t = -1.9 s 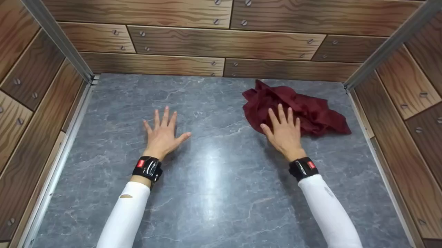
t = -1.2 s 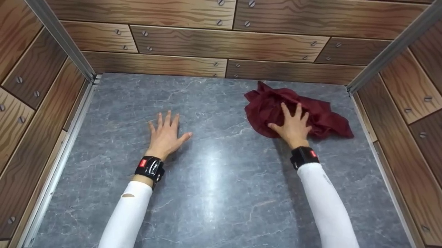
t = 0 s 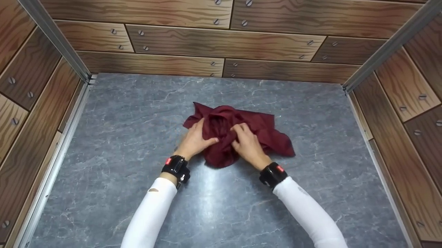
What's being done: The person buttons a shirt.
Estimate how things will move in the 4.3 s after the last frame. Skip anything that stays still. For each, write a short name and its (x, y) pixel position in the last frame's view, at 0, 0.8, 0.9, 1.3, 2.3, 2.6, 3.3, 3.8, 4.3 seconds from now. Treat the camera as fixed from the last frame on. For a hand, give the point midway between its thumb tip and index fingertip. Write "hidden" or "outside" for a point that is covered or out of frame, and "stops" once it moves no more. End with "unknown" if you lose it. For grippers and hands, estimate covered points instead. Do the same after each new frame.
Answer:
maroon short-sleeved shirt: (233, 134) (229, 137) (228, 137) (229, 138) (226, 132) (224, 127) (228, 132) (222, 126) (223, 123)
left hand: (218, 131) (207, 126) (204, 126) (213, 140) (177, 128) (172, 123) (192, 113) (195, 130) (206, 144)
right hand: (238, 139) (248, 133) (246, 133) (244, 136) (287, 110) (290, 108) (286, 109) (269, 123) (234, 148)

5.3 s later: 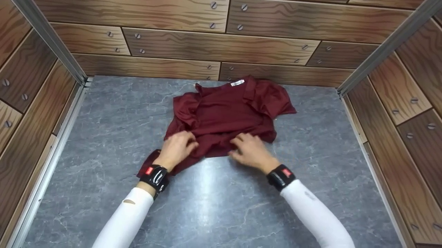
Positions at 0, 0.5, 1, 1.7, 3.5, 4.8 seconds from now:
maroon short-sleeved shirt: (221, 124) (222, 120) (225, 146) (222, 153) (216, 146) (225, 158)
left hand: (204, 145) (199, 142) (225, 163) (195, 128) unknown
right hand: (238, 149) (247, 138) (270, 143) (260, 135) (291, 113) (263, 131)

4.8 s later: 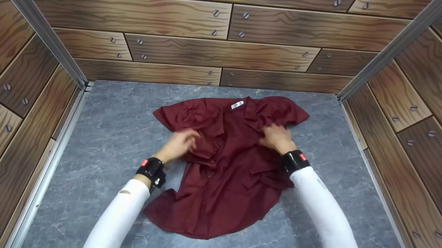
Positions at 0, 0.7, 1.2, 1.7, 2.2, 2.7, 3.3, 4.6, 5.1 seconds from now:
left hand: (204, 141) (181, 124) (177, 118) (181, 132) (176, 128) (160, 129) (220, 127) (189, 148) (190, 167)
right hand: (264, 137) (231, 138) (243, 112) (230, 133) (219, 144) (237, 133) (255, 129) (271, 139) (270, 158)

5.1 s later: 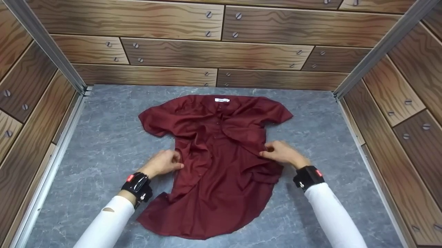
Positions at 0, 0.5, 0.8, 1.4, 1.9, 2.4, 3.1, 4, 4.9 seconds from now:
maroon short-sleeved shirt: (220, 162) (219, 144) (220, 133) (219, 135) (221, 136) (220, 139) (220, 140) (222, 151) (219, 162)
left hand: (188, 166) (189, 128) (199, 120) (185, 151) (212, 154) (235, 182) (201, 164) (185, 184) (181, 162)
right hand: (268, 156) (264, 123) (251, 109) (255, 131) (259, 122) (239, 123) (252, 150) (271, 166) (278, 144)

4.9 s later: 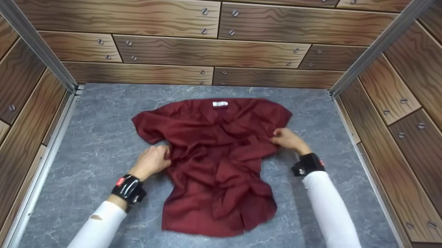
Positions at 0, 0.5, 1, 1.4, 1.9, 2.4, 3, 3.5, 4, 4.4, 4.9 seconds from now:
maroon short-sleeved shirt: (216, 162) (215, 169) (214, 169) (214, 170) (213, 170) (214, 172) (215, 170) (216, 169) (214, 159) stops
left hand: (177, 162) (148, 128) (147, 126) (146, 120) (139, 121) (131, 121) (203, 121) (210, 120) (203, 100) (179, 124) (170, 134)
right hand: (276, 143) (293, 126) (286, 123) (286, 122) (287, 118) (297, 115) (243, 119) (247, 116) (244, 97) (262, 117) (265, 129)

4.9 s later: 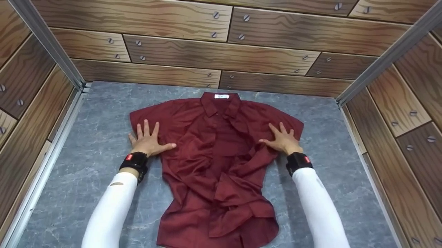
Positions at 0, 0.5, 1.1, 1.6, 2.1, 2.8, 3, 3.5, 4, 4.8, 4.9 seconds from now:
left hand: (175, 136) (176, 132) (183, 128) (218, 142) (222, 137) (230, 146) (231, 145) (204, 137) (184, 146) (168, 131) (167, 131)

